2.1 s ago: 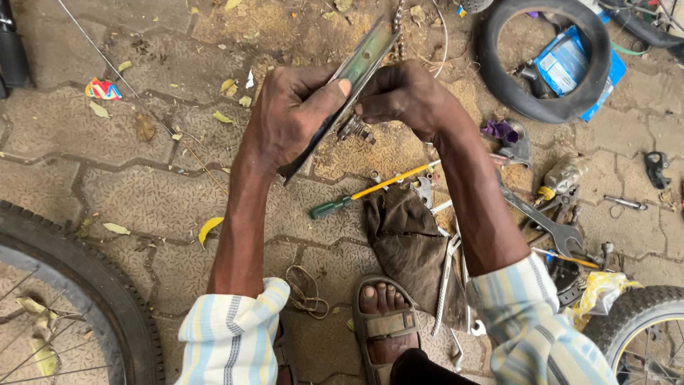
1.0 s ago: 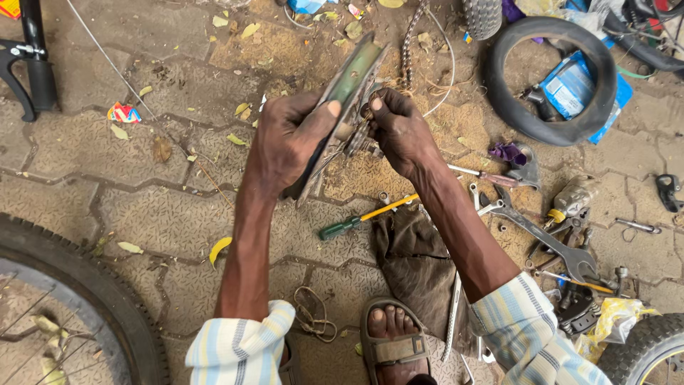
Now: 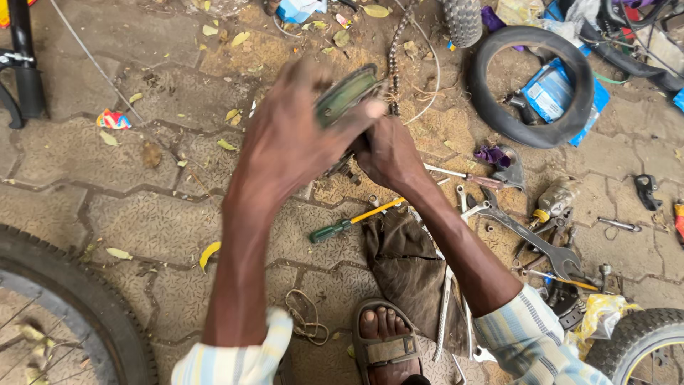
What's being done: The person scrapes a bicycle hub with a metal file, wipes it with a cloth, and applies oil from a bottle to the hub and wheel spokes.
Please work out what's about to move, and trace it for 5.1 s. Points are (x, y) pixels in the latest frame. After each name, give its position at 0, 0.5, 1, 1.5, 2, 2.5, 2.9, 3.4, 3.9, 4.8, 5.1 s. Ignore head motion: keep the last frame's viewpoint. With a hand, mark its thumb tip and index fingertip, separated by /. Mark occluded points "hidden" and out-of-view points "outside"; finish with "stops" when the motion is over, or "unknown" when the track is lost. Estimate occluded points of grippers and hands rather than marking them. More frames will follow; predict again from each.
small green bicycle wheel rim with hub: (340, 123) (336, 117) (319, 117) (323, 117) (315, 114) (294, 116) (280, 109) (290, 103) (294, 100) stops
flat metal file: hidden hidden hidden hidden hidden (344, 123) (344, 123) (341, 110) (368, 124) (326, 134) (319, 122)
left hand: (361, 115)/(323, 89) (314, 117)/(294, 127) (288, 119)/(275, 124) (294, 120)/(280, 134) (306, 113)/(267, 95) (278, 71)/(260, 88) (264, 51)/(261, 60) (260, 46)/(270, 56) (267, 45)/(274, 53) (251, 43)/(260, 50) (261, 57)/(271, 63)
right hand: (357, 139)/(357, 147) (368, 118)/(363, 126) (395, 112)/(389, 113) (341, 130)/(341, 132) (345, 114)/(342, 125) (423, 122)/(412, 94) (427, 128)/(440, 98) (346, 132)/(361, 117) (395, 160)/(392, 147) (351, 186)/(346, 166) (341, 155)/(328, 139)

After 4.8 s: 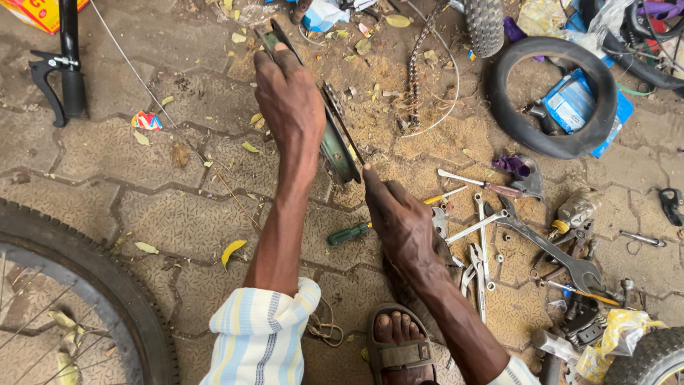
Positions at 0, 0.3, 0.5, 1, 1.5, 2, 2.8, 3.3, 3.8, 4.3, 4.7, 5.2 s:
small green bicycle wheel rim with hub: (314, 103) (318, 106) (315, 107) (299, 104) (306, 103) (312, 99) (298, 102) (301, 105) (307, 105) (312, 102) (302, 102) (280, 111)
flat metal file: (349, 139) (344, 127) (348, 109) (346, 133) (344, 121) (346, 107) (382, 168) (375, 187) stops
left hand: (278, 50)/(286, 57) (287, 64)/(295, 69) (287, 62)/(284, 64) (255, 41)/(276, 49) (266, 37)/(283, 50) (280, 34)/(290, 44) (251, 26)/(270, 39) (255, 37)/(274, 49) (267, 39)/(282, 51) (272, 36)/(288, 48) (263, 37)/(276, 52) (247, 55)/(234, 50)
right hand: (369, 191)/(364, 170) (361, 160)/(348, 144) (370, 131)/(350, 118) (369, 183)/(364, 179) (362, 171)/(355, 144) (362, 161)/(356, 149) (390, 201)/(392, 175) (331, 128)/(325, 122) (336, 120)/(332, 115) (340, 138)/(338, 126) (357, 125)/(360, 126) (313, 126)/(317, 126)

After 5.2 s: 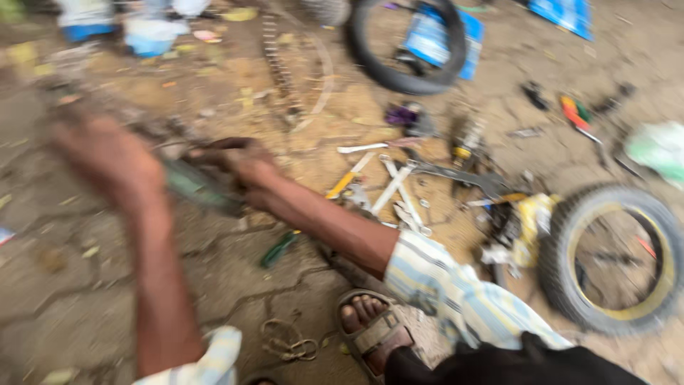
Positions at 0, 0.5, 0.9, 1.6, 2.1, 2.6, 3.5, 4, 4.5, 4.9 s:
small green bicycle wheel rim with hub: (155, 155) (138, 145) (139, 144) (180, 125) (143, 112) (193, 121) (212, 132) (186, 145) (191, 154) (189, 153)
flat metal file: (267, 208) (267, 208) (267, 208) (267, 208) (267, 208) (267, 208) (264, 178) (204, 173) (199, 215) (202, 185)
left hand: (78, 113)/(61, 111) (54, 122)/(79, 121) (66, 112)/(84, 113) (104, 37)/(106, 46) (102, 30)/(93, 37) (210, 70)/(182, 58) (208, 56)/(182, 65) (202, 188)/(192, 153) (217, 195)/(200, 163) (217, 199)/(202, 170)
right hand: (199, 156)/(205, 154) (201, 159)/(203, 149) (199, 155)/(197, 151) (357, 97)/(359, 118) (544, 68)/(551, 39) (547, 111)/(519, 81) (300, 194)/(305, 187) (310, 175)/(309, 153) (278, 219)/(274, 196) (263, 205)/(253, 171)

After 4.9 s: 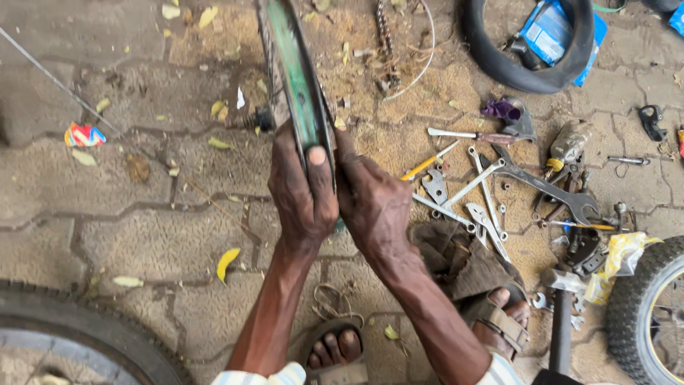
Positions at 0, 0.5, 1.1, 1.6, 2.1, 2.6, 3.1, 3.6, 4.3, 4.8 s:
small green bicycle wheel rim with hub: (298, 94) (295, 90) (290, 81) (266, 65) (246, 88) (240, 80) (247, 82) (242, 81) (244, 82) (254, 78)
flat metal file: (333, 126) (323, 102) (316, 87) (339, 166) (304, 121) (306, 152) (296, 108) (294, 144) (300, 124) (301, 109)
left hand: (316, 148)/(302, 115) (312, 148)/(302, 116) (304, 128)/(295, 102) (260, 65)/(259, 50) (180, 1)/(190, 3) outside/(201, 3) outside/(200, 0) outside/(200, 4) outside/(186, 2) outside
right hand: (340, 168)/(342, 130) (336, 151)/(335, 137) (327, 123)/(325, 95) (351, 207)/(353, 179) (334, 181)/(329, 147) (333, 187)/(324, 160) (324, 167)/(316, 136) (316, 182)/(312, 153) (330, 164)/(324, 142) (325, 168)/(319, 140)

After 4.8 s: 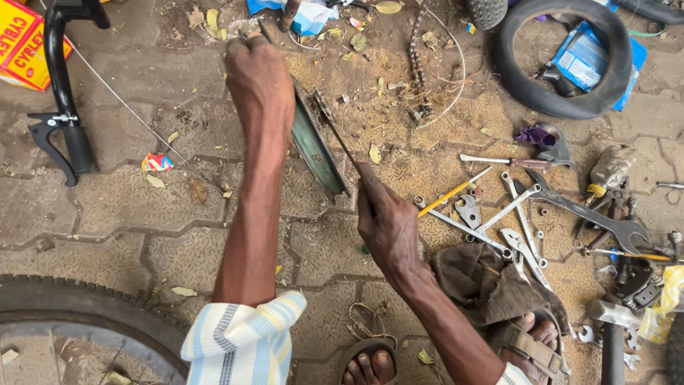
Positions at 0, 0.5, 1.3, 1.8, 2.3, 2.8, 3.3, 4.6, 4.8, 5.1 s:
small green bicycle wheel rim with hub: (298, 111) (322, 118) (303, 127) (307, 120) (297, 118) (297, 121) (301, 124) (330, 152) (330, 148) (332, 145)
flat metal file: (340, 139) (345, 115) (333, 129) (368, 191) (349, 184) (347, 156) hidden (362, 198) stops
left hand: (250, 40)/(266, 46) (290, 54)/(289, 55) (265, 77)/(252, 76) (266, 58)/(245, 56) (246, 56)/(248, 57) (244, 58)/(247, 59) (256, 56)/(253, 54) (322, 124)/(321, 115) (322, 112)/(325, 109) (326, 104)/(328, 107)
right hand: (360, 192)/(355, 166) (359, 134)/(345, 116) (360, 164)/(346, 157) (384, 216)/(378, 200) (372, 217)/(363, 196) (355, 169)/(355, 162) (336, 148)/(338, 144) (373, 90)/(372, 88) (443, 61)/(437, 58) (388, 112)/(379, 91)

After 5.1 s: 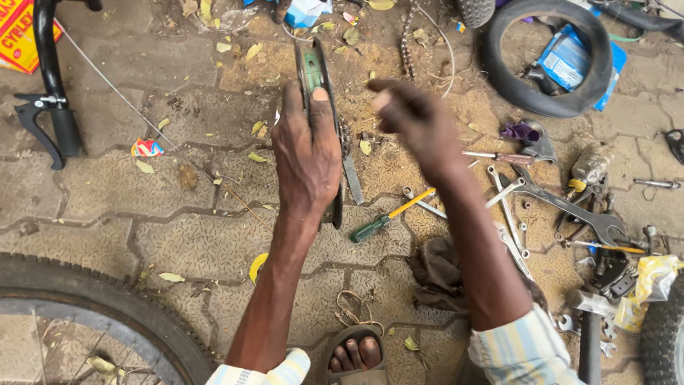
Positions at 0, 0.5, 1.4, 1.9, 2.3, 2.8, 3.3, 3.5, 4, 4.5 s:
small green bicycle wheel rim with hub: (323, 133) (324, 134) (316, 126) (319, 127) (320, 122) (313, 123) (291, 119) (291, 122) (292, 127) (322, 147)
left hand: (317, 91)/(319, 96) (319, 97)/(318, 98) (298, 75)/(303, 84) (306, 77)/(309, 85) (305, 68)/(308, 79) (289, 68)/(292, 76) (256, 70)/(238, 60) (255, 69)/(238, 62) (261, 73)/(273, 76) (328, 146)/(319, 128)
right hand: (378, 103)/(370, 82) (357, 122)/(343, 121) (371, 155)/(365, 151) (344, 151)/(337, 132) (347, 137)/(346, 132) (383, 102)/(377, 103) (384, 170)/(379, 174) (399, 123)/(392, 119) (391, 68)/(391, 48) (352, 153)/(354, 153)

